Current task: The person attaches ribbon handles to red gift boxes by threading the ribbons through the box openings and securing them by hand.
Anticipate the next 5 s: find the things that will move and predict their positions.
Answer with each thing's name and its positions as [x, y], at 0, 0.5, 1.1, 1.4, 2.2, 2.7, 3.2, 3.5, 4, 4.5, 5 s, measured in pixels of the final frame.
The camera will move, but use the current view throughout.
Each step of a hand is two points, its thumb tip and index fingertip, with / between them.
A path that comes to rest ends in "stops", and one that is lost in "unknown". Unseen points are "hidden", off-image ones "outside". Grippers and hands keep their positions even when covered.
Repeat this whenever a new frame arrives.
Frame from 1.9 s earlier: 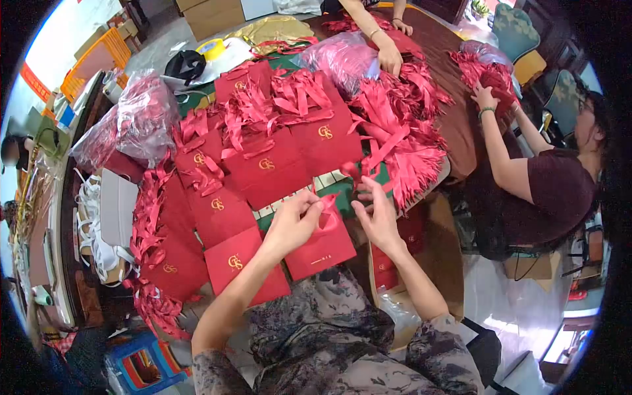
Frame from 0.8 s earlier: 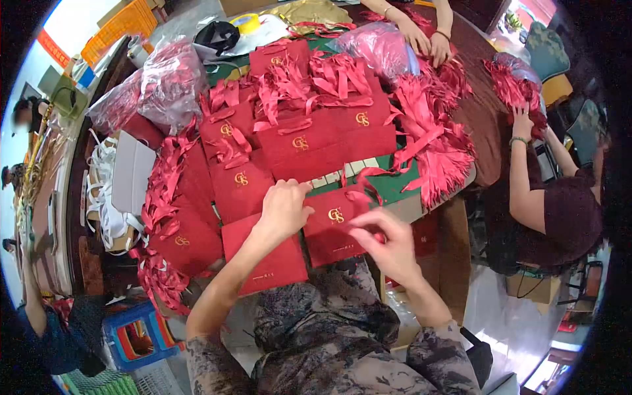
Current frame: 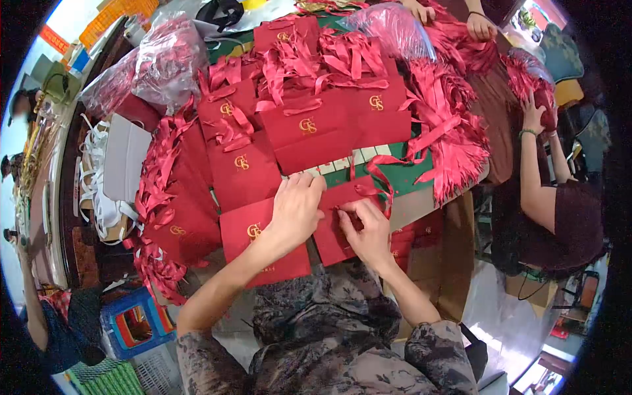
red gift bag with gold logo: [348, 223] [347, 224] [355, 226] [362, 223] [369, 221] [359, 230] stops
red satin ribbon: [370, 192] [372, 189] [388, 196] [397, 200] [405, 204] [359, 236] [367, 237] [367, 221] [366, 214] [371, 211] [386, 215]
left hand: [319, 212]/[321, 188] [314, 197]/[319, 186] [333, 203]/[340, 198] [336, 208]/[340, 204] [339, 209]/[346, 199] [339, 204]/[343, 201] [334, 195]/[335, 186] [331, 198]/[330, 186] [349, 172]/[336, 164] [354, 168]/[347, 164] [364, 172]/[359, 172]
right hand: [343, 213]/[347, 208] [346, 214]/[348, 208] [351, 217]/[353, 211] [350, 215]/[354, 209] [355, 210]/[362, 201] [356, 203]/[359, 199] [345, 192]/[353, 188] [355, 155]/[359, 159] [370, 161]/[383, 160] [371, 167]/[373, 160] [373, 167]/[368, 164]

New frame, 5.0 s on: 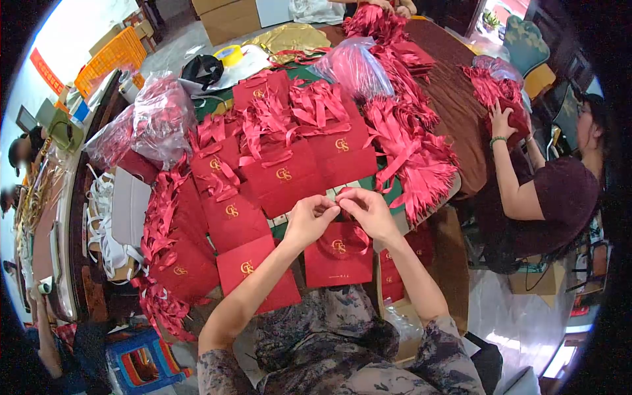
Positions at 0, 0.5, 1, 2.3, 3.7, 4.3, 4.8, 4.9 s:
red gift bag with gold logo: [338, 255] [348, 239] [330, 259] [332, 256] [335, 258] [338, 257] stops
red satin ribbon: [357, 241] [359, 223] [342, 203] [307, 202] stops
red satin ribbon: hidden hidden hidden [352, 197] [358, 242] [346, 233] stops
left hand: [336, 208]/[333, 208] [342, 254]/[337, 216] [323, 263]/[318, 235] [318, 248]/[313, 222] [326, 238]/[331, 229] [332, 240]/[333, 230] [334, 238]/[330, 232] [338, 242]/[335, 236]
right hand: [342, 202]/[338, 200] [368, 174]/[362, 176] [371, 189]/[378, 169] [356, 229]/[355, 223] [347, 239]/[347, 234] [348, 235]/[349, 228] [354, 223]/[356, 217] [352, 226]/[357, 222]

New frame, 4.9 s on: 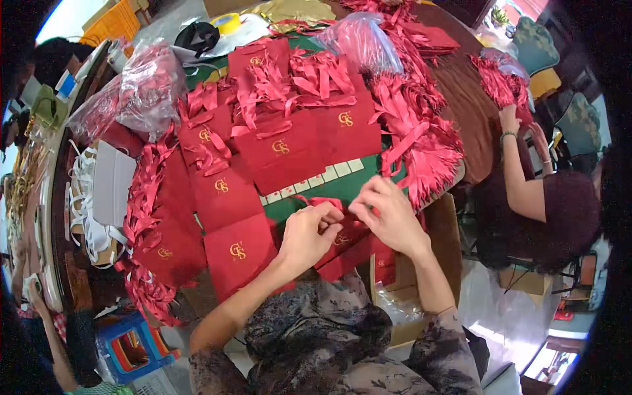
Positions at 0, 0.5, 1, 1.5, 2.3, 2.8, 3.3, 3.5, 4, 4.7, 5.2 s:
red gift bag with gold logo: [342, 243] [337, 243] [333, 241] [325, 234] [313, 228] stops
red satin ribbon: [351, 217] [359, 222] [340, 196] [350, 200] [337, 224] [328, 225] [323, 237] [320, 233] [319, 215] [308, 215] [308, 219]
left hand: [339, 226]/[335, 218] [345, 227]/[352, 224] [328, 216]/[326, 207] [328, 199]/[320, 191] [362, 245]/[363, 224] [353, 252]/[357, 243] [327, 268]/[326, 256] [314, 265]/[308, 265] [287, 234]/[280, 220] [283, 215]/[281, 204] [282, 207]/[282, 203]
right hand: [355, 209]/[361, 205] [356, 223]/[356, 216] [351, 175]/[352, 176] [375, 210]/[379, 204] [370, 243]/[372, 235] [369, 224]/[355, 224] [333, 273]/[337, 264] [324, 278]/[328, 262] [320, 246]/[322, 237] [304, 217]/[308, 211] [305, 219]/[308, 214]

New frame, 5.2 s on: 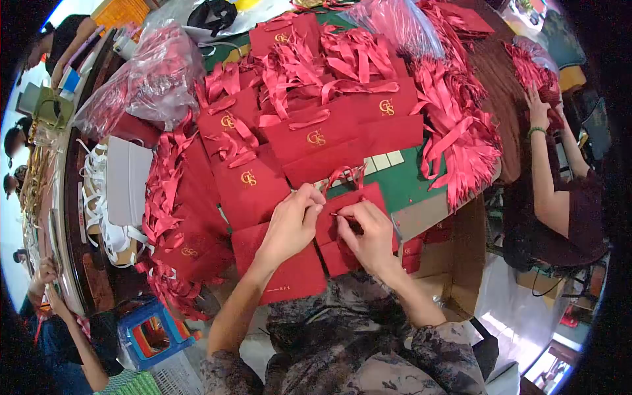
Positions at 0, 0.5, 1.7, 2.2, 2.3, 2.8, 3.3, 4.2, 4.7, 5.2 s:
red gift bag with gold logo: [354, 229] [357, 230] [364, 225] [365, 228] [367, 231] [367, 231] [375, 233] [373, 235] [381, 212] [370, 249]
red satin ribbon: [343, 175] [343, 175] [343, 175] [343, 175] [343, 175] [343, 175] [343, 175] [374, 168] [391, 164] [378, 170]
red satin ribbon: [346, 219] [347, 219] [340, 210] [352, 214] [360, 224] [354, 225] [361, 214] [368, 215] [385, 200] [393, 179]
left hand: [317, 205]/[317, 200] [317, 208]/[322, 201] [327, 217]/[329, 205] [338, 213]/[337, 204] [339, 214]/[339, 209] [335, 210]/[337, 207] [336, 207]/[332, 195] [367, 180]/[362, 178] [370, 221]/[352, 178] [359, 258]/[350, 218]
right hand: [342, 219]/[346, 214] [341, 217]/[345, 212] [339, 213]/[347, 207] [352, 196]/[360, 192] [350, 202]/[356, 196] [350, 201]/[352, 201] [386, 159]/[389, 160] [374, 176]/[368, 167] [411, 148]/[403, 148] [397, 140]/[390, 138]

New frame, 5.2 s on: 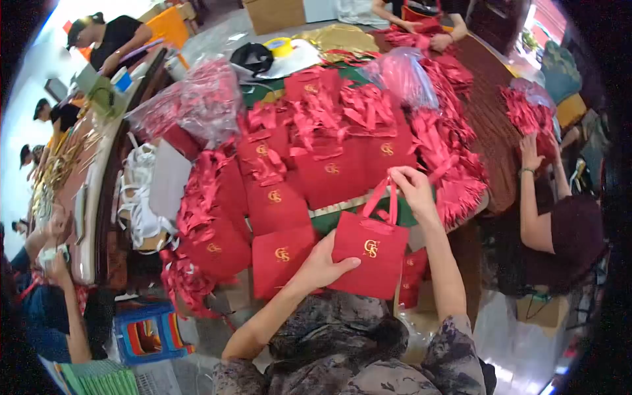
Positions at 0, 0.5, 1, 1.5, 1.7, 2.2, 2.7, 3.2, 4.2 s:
red gift bag with gold logo: [368, 256] [271, 198] stops
red satin ribbon: [377, 196] [258, 155] [255, 162] hidden hidden hidden hidden hidden hidden
red satin ribbon: [389, 203] [261, 167] [257, 172] hidden hidden hidden hidden hidden hidden
left hand: [358, 259]/[354, 229] [260, 208]/[247, 186] [249, 226]/[236, 203] [263, 333]/[263, 331] [262, 338]/[263, 339] [273, 341]/[274, 343] [277, 346]/[279, 348] [285, 349]/[287, 351] [305, 354]/[309, 355]
right hand: [393, 172]/[388, 172] [307, 198]/[310, 186] [292, 198]/[296, 185] [423, 279]/[424, 273] [408, 359]/[414, 356] [368, 384]/[375, 377] [374, 385]/[381, 381] [398, 375]/[399, 368] [390, 341]/[388, 334]

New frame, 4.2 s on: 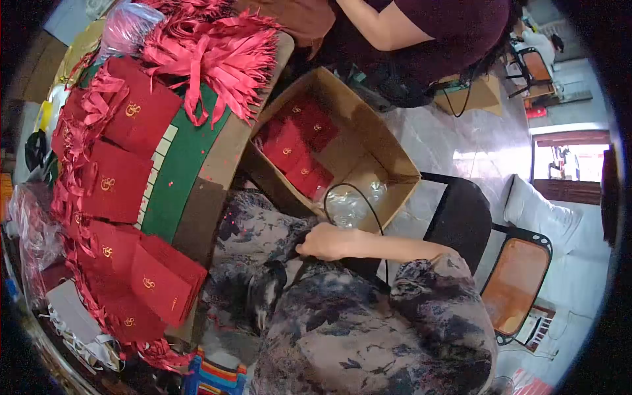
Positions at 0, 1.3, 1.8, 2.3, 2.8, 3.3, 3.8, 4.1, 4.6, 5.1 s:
red gift bag with gold logo: [162, 283] [162, 283] [162, 283] [162, 283] [155, 277] [184, 209] [192, 198] stops
red satin ribbon: hidden [194, 102] [194, 102] [194, 102] [194, 102] [194, 102] [194, 102] [193, 100] [202, 176] [216, 201]
left hand: [270, 318]/[276, 314] [268, 351]/[269, 344] [225, 330]/[224, 326] [165, 329]/[153, 327] [166, 310]/[147, 311] [186, 289]/[154, 276] [212, 254]/[189, 235] [213, 239]/[196, 222] [183, 205]/[198, 191] [194, 204]/[203, 194]
right hand: [315, 254]/[307, 249] [336, 271]/[331, 262] [339, 265]/[333, 261] [207, 256]/[209, 248] [169, 277]/[165, 254] [207, 189]/[203, 175] [220, 163]/[218, 153] [199, 122]/[193, 112] [205, 221]/[200, 217] [193, 200]/[189, 192]

